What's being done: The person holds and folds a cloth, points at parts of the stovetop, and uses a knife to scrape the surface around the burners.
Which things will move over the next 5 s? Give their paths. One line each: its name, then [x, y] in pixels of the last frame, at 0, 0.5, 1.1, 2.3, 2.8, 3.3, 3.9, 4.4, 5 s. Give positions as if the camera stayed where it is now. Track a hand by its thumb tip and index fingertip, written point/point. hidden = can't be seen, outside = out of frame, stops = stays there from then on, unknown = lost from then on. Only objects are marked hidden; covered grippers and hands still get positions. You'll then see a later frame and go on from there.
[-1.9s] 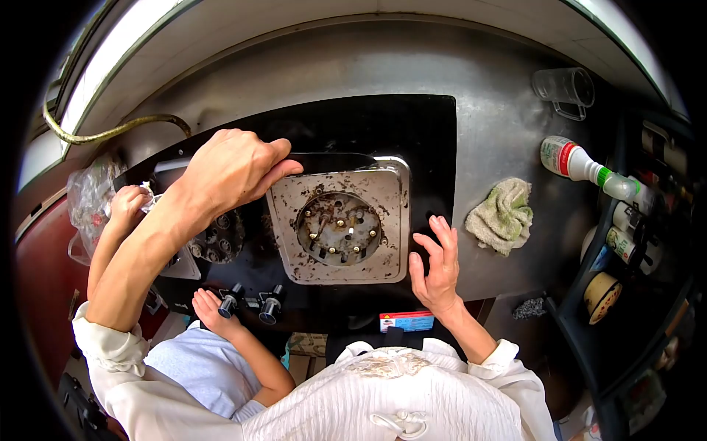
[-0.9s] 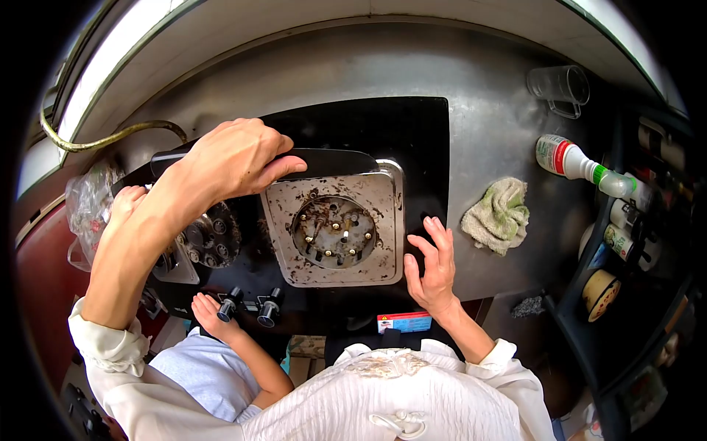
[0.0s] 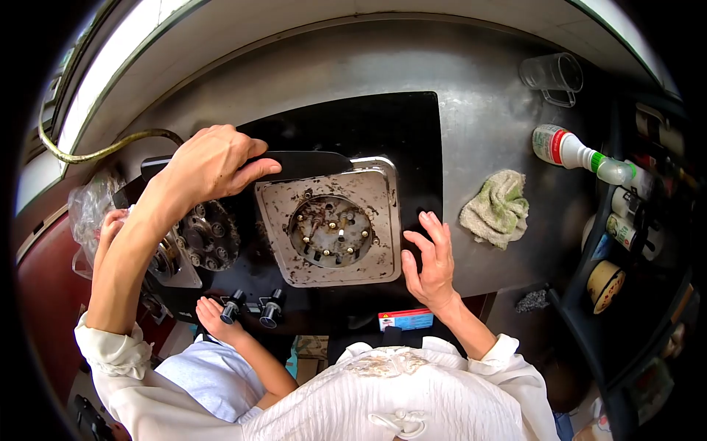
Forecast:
black kitchen knife: [243, 164] [263, 157] [246, 159] [254, 155] [257, 151] [255, 145] [279, 141] [263, 134] [266, 140]
left hand: [279, 166]/[242, 164] [307, 161]/[261, 154] [294, 164]/[243, 156] [306, 161]/[264, 154] [313, 155]/[265, 155] [311, 155]/[262, 150] [325, 156]/[277, 146] [313, 148]/[267, 139] [315, 160]/[272, 148]

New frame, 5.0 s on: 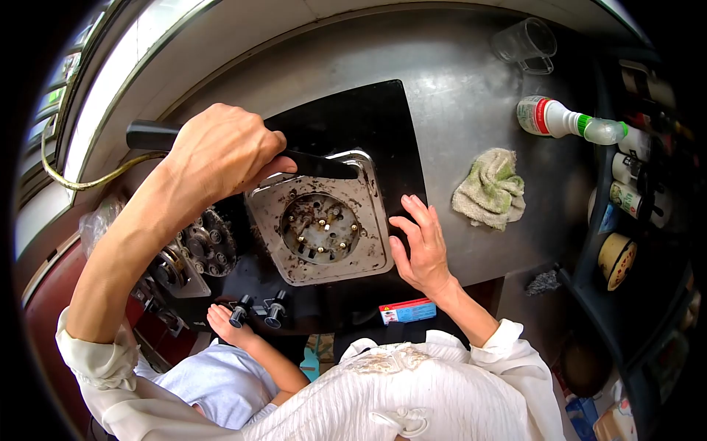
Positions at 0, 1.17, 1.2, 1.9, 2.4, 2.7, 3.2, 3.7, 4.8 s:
black kitchen knife: [240, 149] [401, 304] [398, 305] [397, 294] [393, 290] [397, 284] [408, 273] [416, 267] [426, 265]
left hand: [286, 160]/[246, 155] [381, 285]/[440, 278] [373, 285]/[434, 277] [371, 278]/[424, 285] [376, 273]/[415, 277] [379, 267]/[419, 267] [388, 257]/[427, 255] [393, 252]/[435, 250] [409, 251]/[444, 251]

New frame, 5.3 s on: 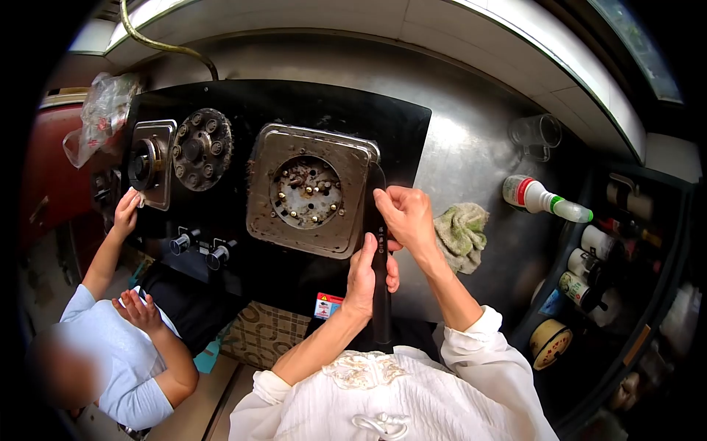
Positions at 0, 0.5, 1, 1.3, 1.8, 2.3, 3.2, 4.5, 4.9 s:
black kitchen knife: [378, 251] [375, 261] [374, 257] [374, 264] [368, 261] [368, 259] [366, 269] [353, 269] [353, 267]
left hand: [364, 233]/[395, 249] [367, 240]/[393, 259] [363, 236]/[389, 251] [365, 245]/[393, 263] [358, 240]/[386, 260] [356, 237]/[384, 255] [355, 250]/[384, 271] [340, 250]/[372, 271] [340, 248]/[374, 268]
right hand: [379, 190]/[391, 214] [382, 199]/[391, 227] [376, 194]/[388, 220] [384, 204]/[392, 231] [377, 201]/[385, 226] [374, 196]/[384, 219] [374, 212]/[383, 236] [355, 210]/[367, 233] [353, 209]/[365, 231]

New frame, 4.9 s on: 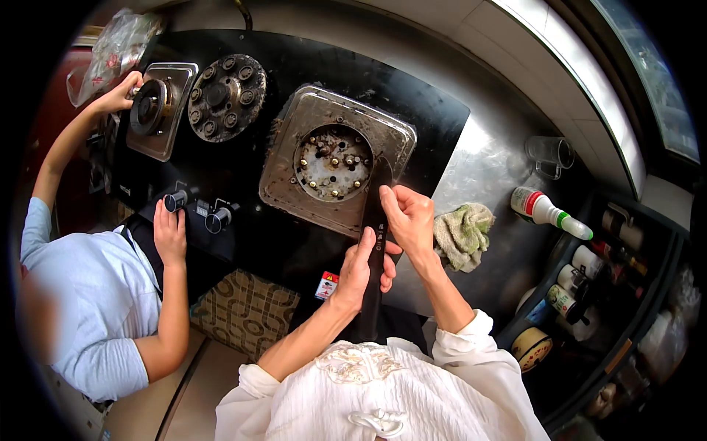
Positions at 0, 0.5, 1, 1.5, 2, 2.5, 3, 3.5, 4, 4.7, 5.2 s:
black kitchen knife: [373, 248] [376, 259] [377, 253] [382, 251] [388, 269] [418, 264] [412, 268] [403, 237] [405, 199] [412, 197] [423, 189]
left hand: [363, 227]/[393, 252] [364, 241]/[396, 264] [365, 235]/[398, 257] [369, 233]/[401, 254] [372, 247]/[406, 262] [394, 245]/[442, 249] [388, 246]/[432, 256] [383, 216]/[423, 235] [385, 184]/[424, 208] [385, 185]/[431, 203] [392, 178]/[443, 192]

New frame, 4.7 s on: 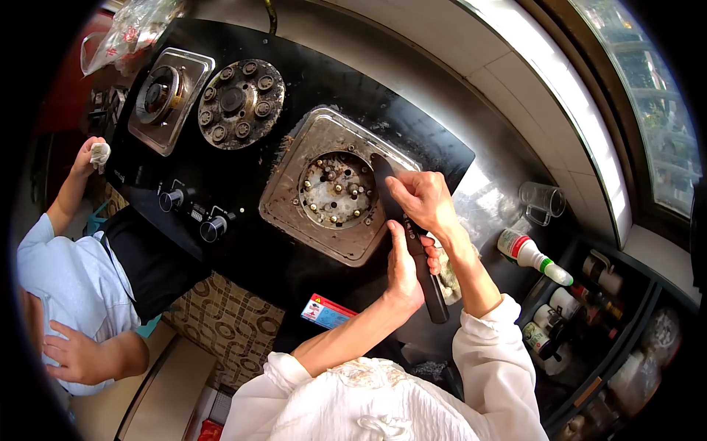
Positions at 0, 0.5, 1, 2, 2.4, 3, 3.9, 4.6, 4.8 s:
black kitchen knife: [411, 235] [422, 229] [422, 227] [424, 209] [427, 205] [449, 237] [365, 49] [349, 83] [345, 84]
left hand: [386, 220]/[427, 242] [395, 214]/[440, 233] [411, 224]/[460, 238] [427, 215]/[460, 231] [427, 212]/[462, 225] [414, 227]/[466, 259] [395, 94]/[363, 46] [364, 111]/[356, 86] [360, 110]/[353, 88]
right hand: [391, 179]/[409, 194] [392, 176]/[413, 184] [391, 179]/[413, 183] [388, 170]/[405, 175] [387, 167]/[406, 171] [470, 180]/[454, 200] [475, 210]/[470, 196] [402, 147]/[406, 143] [400, 146]/[405, 144]

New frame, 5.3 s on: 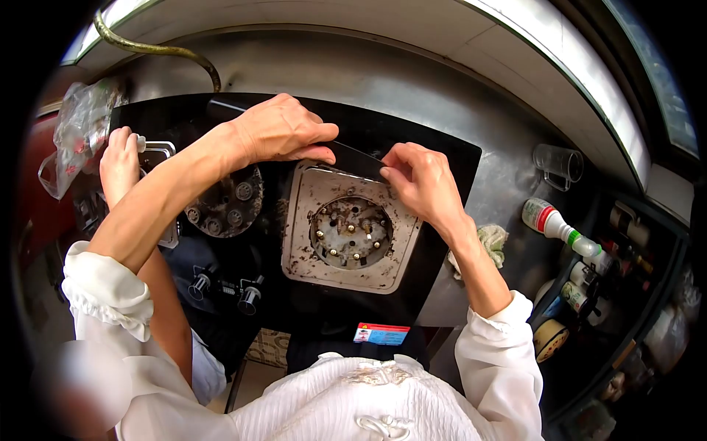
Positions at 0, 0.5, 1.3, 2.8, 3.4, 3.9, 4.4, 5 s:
black kitchen knife: [304, 138] [302, 133] [294, 135] [324, 143] [327, 143] [353, 138] [337, 144] [295, 121]
left hand: [331, 160]/[310, 137] [333, 156]/[305, 131] [327, 159]/[298, 133] [361, 167]/[332, 141] [363, 168]/[335, 141] [388, 164]/[365, 137] [377, 167]/[352, 144] [322, 142]/[295, 113]
right hand: [387, 170]/[394, 166] [387, 162]/[391, 160] [381, 168]/[387, 165] [411, 177]/[416, 174] [410, 181]/[416, 180] [433, 182]/[435, 181] [424, 175]/[429, 174] [379, 154]/[382, 152]

